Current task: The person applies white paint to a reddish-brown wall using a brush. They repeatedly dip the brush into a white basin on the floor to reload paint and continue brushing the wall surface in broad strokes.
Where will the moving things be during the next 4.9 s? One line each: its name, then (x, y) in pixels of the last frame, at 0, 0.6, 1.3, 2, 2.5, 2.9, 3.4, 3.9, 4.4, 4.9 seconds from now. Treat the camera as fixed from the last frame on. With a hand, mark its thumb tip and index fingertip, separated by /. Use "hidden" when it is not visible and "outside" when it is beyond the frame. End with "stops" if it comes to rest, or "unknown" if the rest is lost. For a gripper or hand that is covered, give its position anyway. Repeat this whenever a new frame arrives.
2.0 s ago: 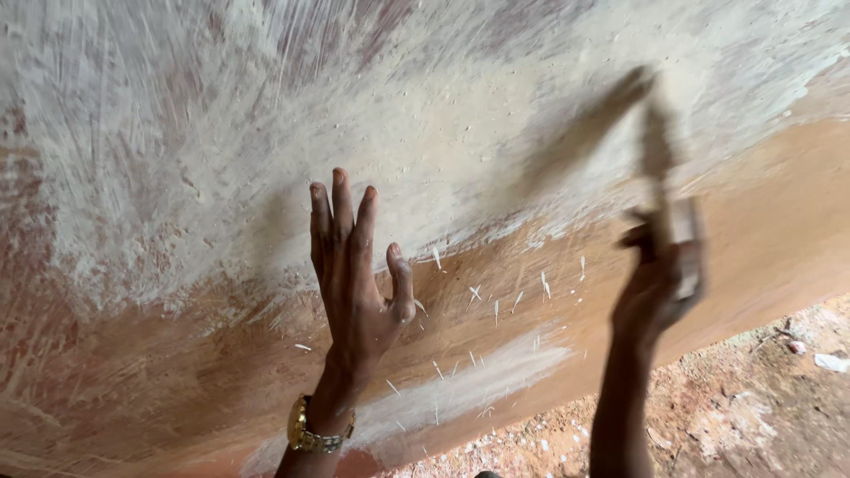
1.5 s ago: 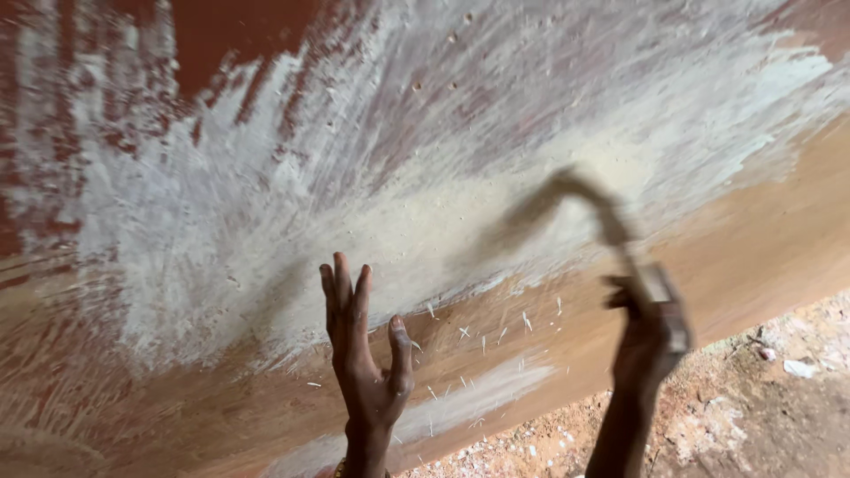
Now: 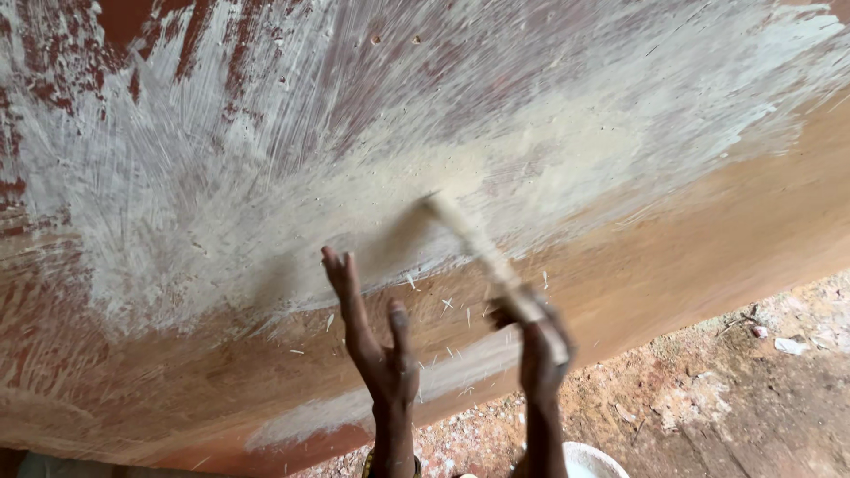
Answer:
paint-covered paintbrush: (494, 266) (469, 266) (529, 244) (587, 245) (605, 255) (519, 267) (602, 273) (635, 477) outside outside
left hand: (393, 299)/(341, 255) (388, 297)/(343, 252) (381, 306)/(342, 253) (381, 308)/(345, 253) (416, 312)/(388, 255) (436, 306)/(408, 252) (432, 311)/(407, 254) (544, 430)/(536, 376) outside/(565, 464) outside
right hand: (534, 314)/(525, 290) (513, 319)/(502, 283) (550, 303)/(546, 261) (605, 300)/(602, 266) (624, 312)/(622, 276) (556, 320)/(548, 286) (631, 338)/(622, 298) outside outside outside

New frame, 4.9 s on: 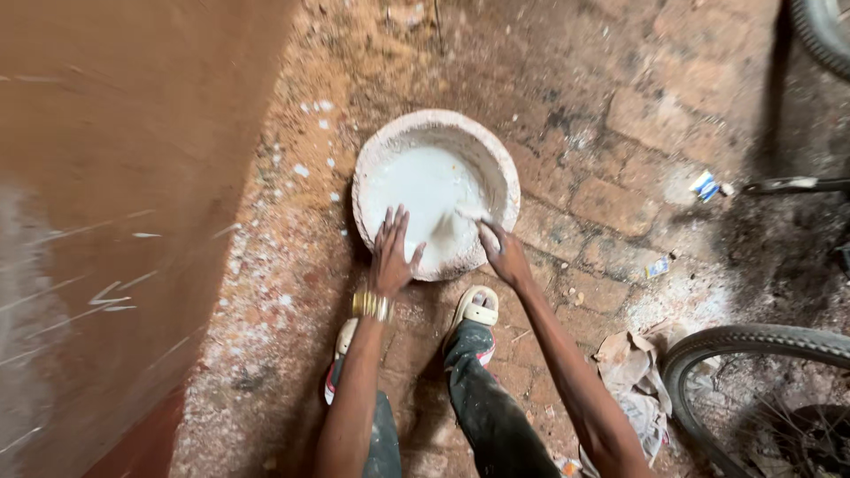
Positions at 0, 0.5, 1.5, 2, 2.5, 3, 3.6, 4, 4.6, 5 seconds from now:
paint-covered paintbrush: (475, 226) (449, 205) (421, 201) (416, 208) (443, 186) (484, 183) (495, 228) (490, 205) (342, 256) hidden
left hand: (449, 222)/(421, 164) (443, 242)/(422, 169) (407, 249)/(390, 174) (414, 248)/(389, 169) (402, 262)/(390, 165) (389, 263)/(373, 172) (399, 271)/(369, 196) (375, 269)/(320, 201) outside unknown
right hand: (460, 210)/(463, 190) (425, 200)/(419, 179) (401, 203)/(393, 184) (388, 199)/(378, 181) (420, 174)/(426, 165) (477, 141)/(481, 141) (485, 221)/(458, 204) (475, 194)/(474, 177) (427, 223)/(373, 240) unknown

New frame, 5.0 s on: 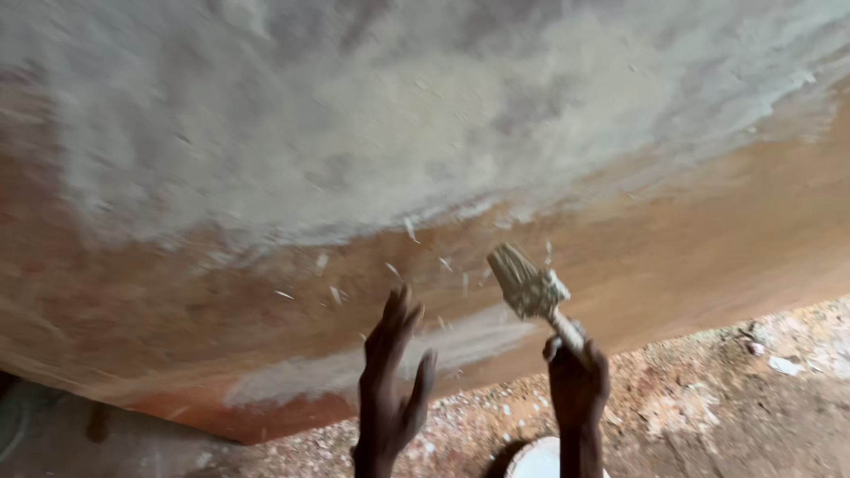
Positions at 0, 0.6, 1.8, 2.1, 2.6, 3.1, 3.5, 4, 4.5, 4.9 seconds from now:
paint-covered paintbrush: (547, 305) (605, 232) (457, 252) (574, 208) (528, 212) (689, 171) (512, 222) (804, 136) (613, 181) outside
left hand: (428, 357)/(413, 310) (383, 284)/(359, 229) (386, 249)/(348, 197) (386, 252)/(353, 203) (382, 242)/(333, 191) (391, 255)/(343, 200) (401, 220)/(350, 146) (434, 193)/(428, 101) (464, 163)/(481, 86) (481, 165)/(515, 86)
right hand: (598, 343)/(568, 324) (622, 294)/(618, 265) (485, 297)/(483, 278) (596, 248)/(603, 235) (528, 258)/(536, 243) (717, 227)/(717, 200) (538, 274)/(548, 254) (810, 200)/(809, 169) (678, 238)/(657, 210) outside

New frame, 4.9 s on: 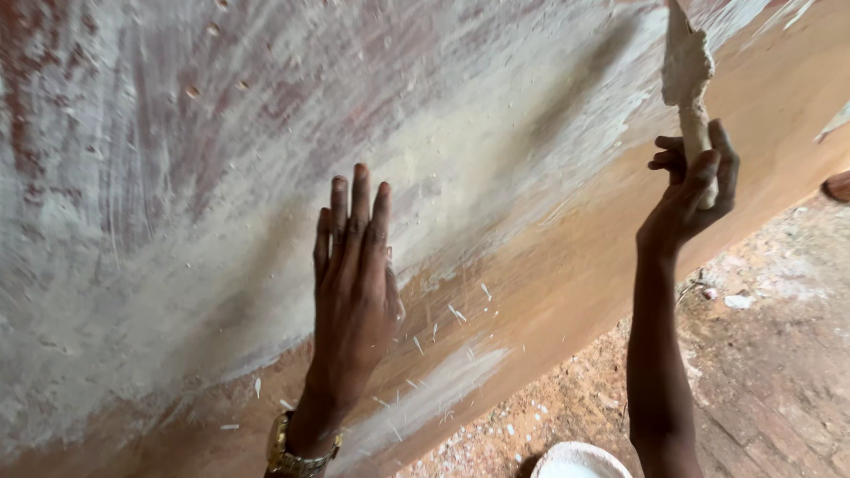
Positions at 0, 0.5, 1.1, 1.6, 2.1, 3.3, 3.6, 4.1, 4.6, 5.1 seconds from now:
paint-covered paintbrush: (691, 100) (556, 219) (525, 223) (683, 114) (518, 265) (600, 118) (587, 78) (554, 152) (448, 249) (610, 162)
left hand: (379, 255)/(380, 185) (405, 272)/(412, 211) (436, 262)/(450, 188) (473, 274)/(480, 199) (472, 270)/(474, 193) (373, 270)/(375, 194) (298, 257)/(302, 171) (278, 263)/(271, 195) (311, 299)/(277, 245) (295, 337)/(255, 285)
right hand: (712, 156)/(702, 129) (599, 239)/(593, 232) (534, 257)/(531, 245) (732, 124)/(704, 111) (540, 283)/(533, 271) (640, 143)/(624, 131) (597, 125)/(600, 102) (588, 177)/(575, 158) (482, 281)/(470, 263) (628, 218)/(633, 182)

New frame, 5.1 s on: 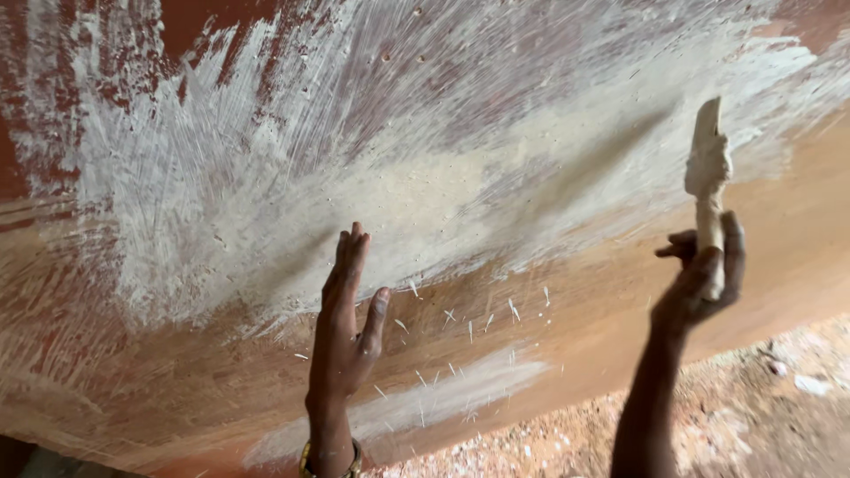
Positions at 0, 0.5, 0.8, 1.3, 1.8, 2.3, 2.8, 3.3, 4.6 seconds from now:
paint-covered paintbrush: (708, 193) (480, 302) (612, 254) (565, 289) (422, 322) (568, 220) (468, 292) (450, 256) (509, 305)
left hand: (385, 288)/(363, 235) (344, 320)/(330, 275) (339, 332)/(308, 290) (338, 348)/(304, 308) (349, 343)/(305, 304) (345, 343)/(286, 305) (324, 337)/(258, 305) (328, 338)/(279, 302) (373, 360)/(345, 307)
right hand: (717, 250)/(730, 216) (508, 353)/(520, 330) (618, 299)/(624, 282) (581, 334)/(585, 311) (454, 372)/(453, 349) (570, 264)/(574, 251) (506, 341)/(532, 325) (470, 308)/(466, 284) (523, 343)/(528, 324)

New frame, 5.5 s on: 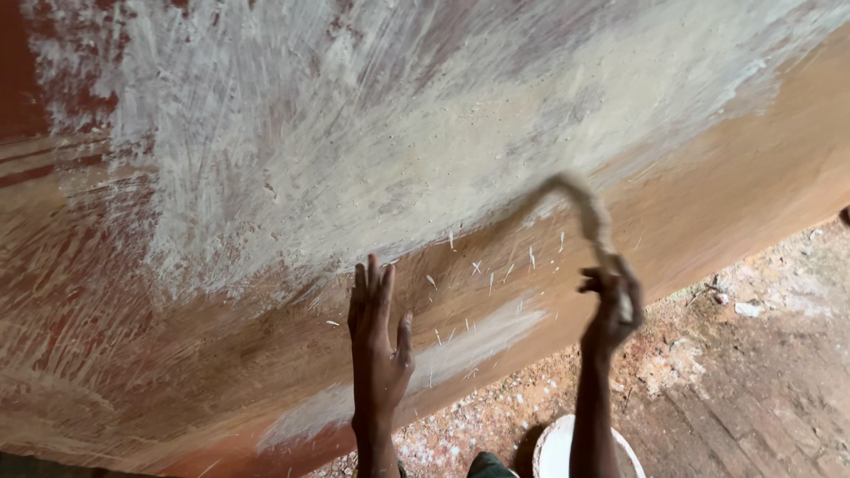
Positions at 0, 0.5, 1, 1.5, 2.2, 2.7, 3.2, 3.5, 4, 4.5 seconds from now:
paint-covered paintbrush: (599, 239) (469, 294) (611, 247) (486, 289) (472, 306) (589, 255) (500, 279) (594, 254) (493, 287) (569, 280)
left hand: (404, 309)/(389, 267) (386, 300)/(361, 264) (401, 302)/(380, 265) (394, 302)/(365, 267) (375, 310)/(370, 281) (397, 315)/(414, 291) (382, 306)/(398, 283) (374, 313)/(388, 282) (388, 314)/(403, 286) (399, 309)/(411, 286)
right hand: (614, 276)/(603, 263) (508, 335)/(497, 312) (627, 290)/(622, 267) (529, 329)/(515, 310) (511, 349)/(498, 326) (605, 299)/(604, 281) (544, 318)/(525, 301) (619, 304)/(607, 283) (541, 327)/(520, 311) (610, 317)/(591, 298)

